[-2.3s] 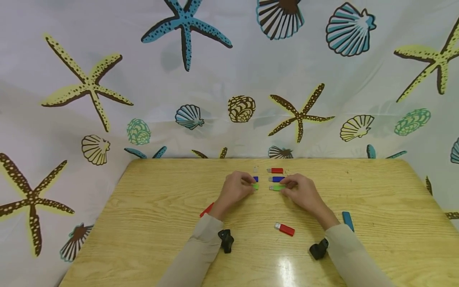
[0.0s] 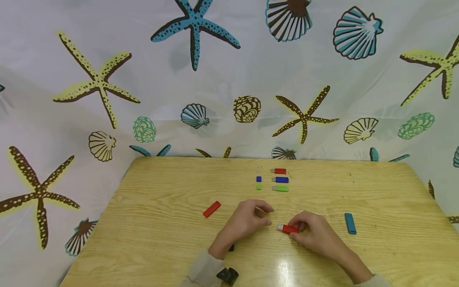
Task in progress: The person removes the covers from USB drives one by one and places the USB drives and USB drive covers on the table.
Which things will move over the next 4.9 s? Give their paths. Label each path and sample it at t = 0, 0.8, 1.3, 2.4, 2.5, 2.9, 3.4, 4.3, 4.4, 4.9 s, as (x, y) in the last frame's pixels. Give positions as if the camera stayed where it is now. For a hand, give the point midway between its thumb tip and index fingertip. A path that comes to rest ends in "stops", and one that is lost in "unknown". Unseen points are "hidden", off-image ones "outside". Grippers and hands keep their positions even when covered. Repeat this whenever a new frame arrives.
red USB drive: (289, 229) (287, 223) (286, 216) (280, 204) (280, 204) (280, 204) (279, 205) (279, 209) (279, 209) (292, 201)
clear USB cap: (280, 227) (278, 221) (277, 215) (270, 203) (270, 203) (269, 203) (268, 205) (267, 208) (267, 208) (254, 198)
left hand: (257, 209) (263, 212) (263, 208) (257, 197) (256, 197) (256, 195) (256, 196) (255, 199) (254, 198) (242, 191)
right hand: (271, 222) (271, 216) (270, 211) (264, 199) (264, 199) (264, 198) (264, 200) (264, 203) (265, 202) (278, 197)

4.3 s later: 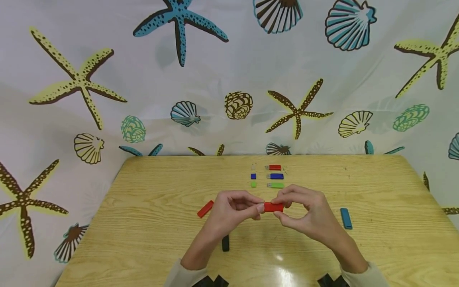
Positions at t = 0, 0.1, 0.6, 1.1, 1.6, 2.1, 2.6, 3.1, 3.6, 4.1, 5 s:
red USB drive: (273, 207) (272, 207) (286, 199) (285, 197) (284, 196) (284, 192) (283, 191) (283, 190) (280, 192) stops
clear USB cap: (261, 207) (261, 207) (248, 197) (250, 197) (252, 196) (251, 194) stops
left hand: (248, 198) (247, 198) (235, 191) (238, 190) (239, 190) stops
right hand: (258, 202) (258, 202) (271, 196) (270, 195) (268, 191) (267, 188) (267, 187) (267, 185) (265, 186) stops

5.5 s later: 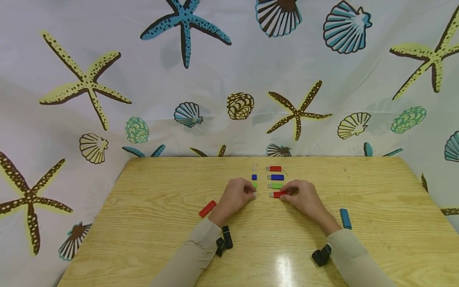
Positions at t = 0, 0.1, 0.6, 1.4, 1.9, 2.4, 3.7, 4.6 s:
left hand: (242, 188) (242, 188) (241, 187) (236, 192) (230, 193) (222, 194) (200, 199) (198, 204)
right hand: (264, 189) (264, 189) (265, 188) (263, 187) (260, 189) (253, 192) (241, 196) (224, 194)

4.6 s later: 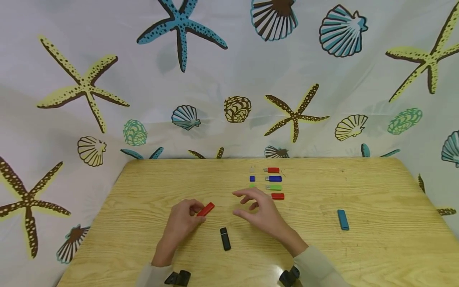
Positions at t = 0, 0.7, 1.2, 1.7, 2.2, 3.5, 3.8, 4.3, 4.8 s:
red USB drive: (208, 208) (213, 208) (222, 205) (228, 206) (235, 206) (250, 215) (251, 217) (256, 220) (260, 221)
red USB cap: (200, 214) (204, 213) (212, 209) (218, 208) (226, 207) (239, 215) (239, 217) (243, 219) (248, 220)
left hand: (196, 206) (199, 205) (205, 202) (211, 201) (216, 201) (228, 207) (230, 210) (235, 212) (237, 212)
right hand: (221, 197) (212, 197) (211, 198) (215, 199) (221, 200) (233, 208) (236, 210) (240, 213) (243, 214)

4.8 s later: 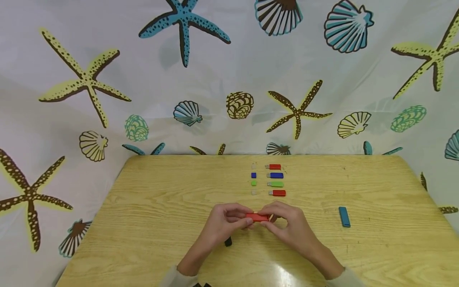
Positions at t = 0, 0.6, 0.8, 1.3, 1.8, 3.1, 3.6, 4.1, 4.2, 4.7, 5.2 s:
red USB drive: (261, 218) (262, 219) (263, 219) (262, 221) (264, 220) (279, 207) (283, 203) (287, 201) (287, 202) (283, 200) (280, 200)
red USB cap: (250, 217) (251, 218) (251, 218) (251, 219) (251, 219) (238, 208) (244, 209) (246, 206) (248, 206) (251, 201) (255, 202)
left hand: (239, 209) (240, 209) (240, 209) (241, 211) (240, 211) (229, 200) (233, 201) (235, 199) (236, 199) (240, 196) (243, 195)
right hand: (244, 211) (246, 212) (247, 212) (247, 213) (247, 214) (263, 200) (268, 196) (272, 194) (271, 194) (268, 194) (266, 193)

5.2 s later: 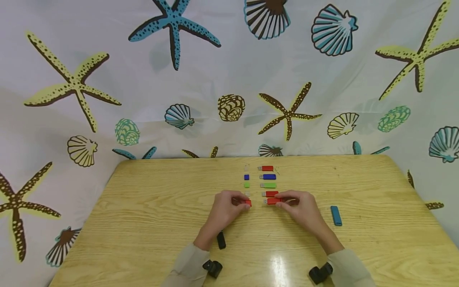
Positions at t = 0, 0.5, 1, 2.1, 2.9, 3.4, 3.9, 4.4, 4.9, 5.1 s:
left hand: (236, 197) (237, 197) (236, 197) (236, 198) (233, 201) (224, 206) (215, 213) (210, 220) (210, 228) (212, 228)
right hand: (259, 195) (259, 196) (258, 196) (259, 196) (261, 197) (259, 197) (255, 199) (253, 201) (245, 206) (243, 208)

